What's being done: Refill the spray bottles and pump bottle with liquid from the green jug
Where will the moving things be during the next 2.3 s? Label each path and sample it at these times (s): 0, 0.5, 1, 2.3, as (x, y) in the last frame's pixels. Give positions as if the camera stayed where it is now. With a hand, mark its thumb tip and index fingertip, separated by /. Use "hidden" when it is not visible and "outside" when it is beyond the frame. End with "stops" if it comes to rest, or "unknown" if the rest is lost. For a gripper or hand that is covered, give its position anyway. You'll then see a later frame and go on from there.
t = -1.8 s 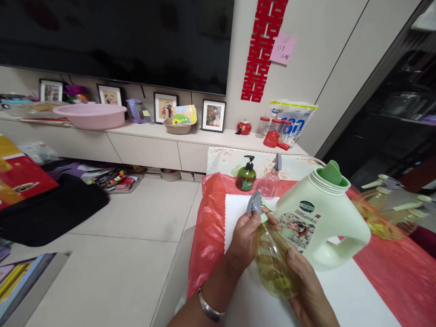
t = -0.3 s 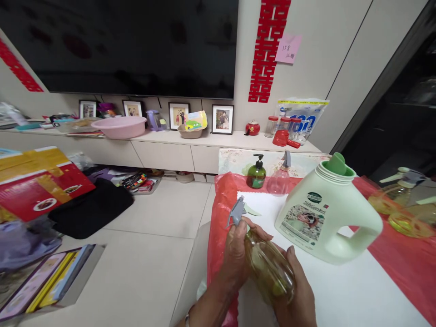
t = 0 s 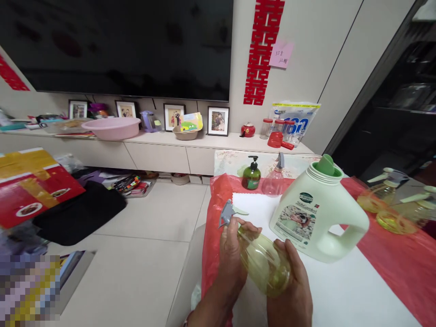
right hand: (282, 265)/(285, 244) (298, 259)/(276, 240) (293, 262)/(265, 249) (280, 266)/(276, 244)

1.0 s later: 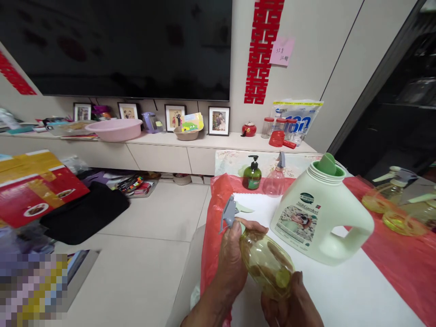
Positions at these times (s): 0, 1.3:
right hand: (293, 265)/(266, 251) (280, 269)/(276, 246)

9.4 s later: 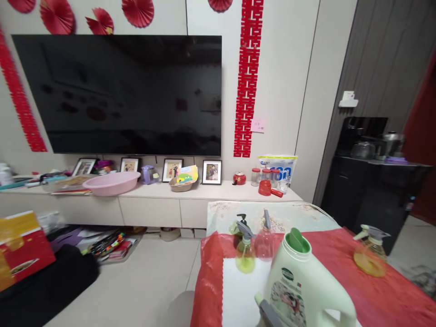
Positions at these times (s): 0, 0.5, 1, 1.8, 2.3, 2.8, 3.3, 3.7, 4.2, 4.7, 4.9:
ribbed yellow spray bottle body: hidden hidden (395, 325) (338, 249) (334, 242) (332, 237) (332, 234) (332, 231) (331, 226) (332, 219) (332, 216)
grey spray head with tube: (268, 312) (223, 262) (243, 290) stops
left hand: (233, 246)/(245, 247) (228, 272)/(230, 263) (249, 299)/(250, 296) stops

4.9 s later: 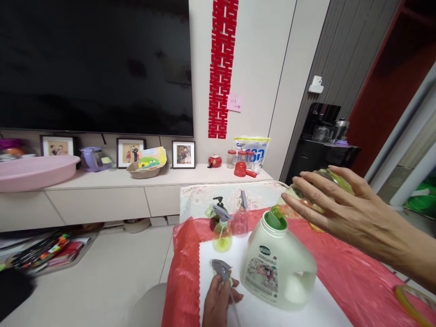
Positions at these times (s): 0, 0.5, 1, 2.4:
ribbed yellow spray bottle body: (315, 193) (338, 253) outside outside
grey spray head with tube: (221, 270) (220, 269) (196, 262) (236, 291)
left hand: (228, 278)/(230, 274) (228, 277)/(228, 272) (203, 263)/(205, 260) (242, 309)/(248, 296)
right hand: (319, 202)/(292, 196) (339, 276)/(329, 224) outside outside/(268, 317)

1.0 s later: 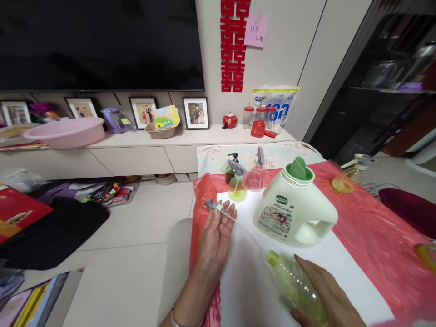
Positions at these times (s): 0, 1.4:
ribbed yellow spray bottle body: (298, 287) (277, 278)
grey spray head with tube: (213, 205) (249, 228)
left hand: (219, 206)/(220, 204) (254, 241)/(260, 233)
right hand: (299, 300)/(299, 259) (284, 288)/(276, 249)

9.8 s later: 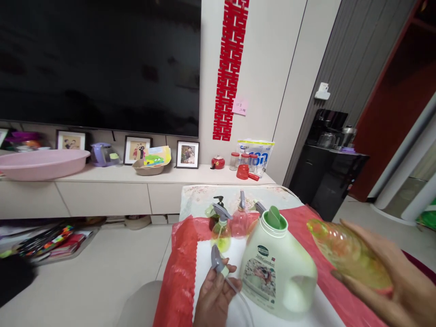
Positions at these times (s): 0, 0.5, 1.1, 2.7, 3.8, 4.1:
ribbed yellow spray bottle body: (349, 255) (314, 222) (310, 213) (311, 197) (298, 320) outside
grey spray head with tube: (218, 261) (221, 264) (221, 264) (221, 263) (198, 257) (199, 262)
left hand: (222, 274)/(225, 262) (223, 278)/(228, 266) (223, 278)/(228, 266) (224, 278)/(229, 266) (205, 262)/(205, 255) (209, 272)/(209, 259)
right hand: (342, 269)/(345, 226) (321, 227)/(312, 199) (327, 214)/(305, 194) (326, 207)/(298, 195) unknown

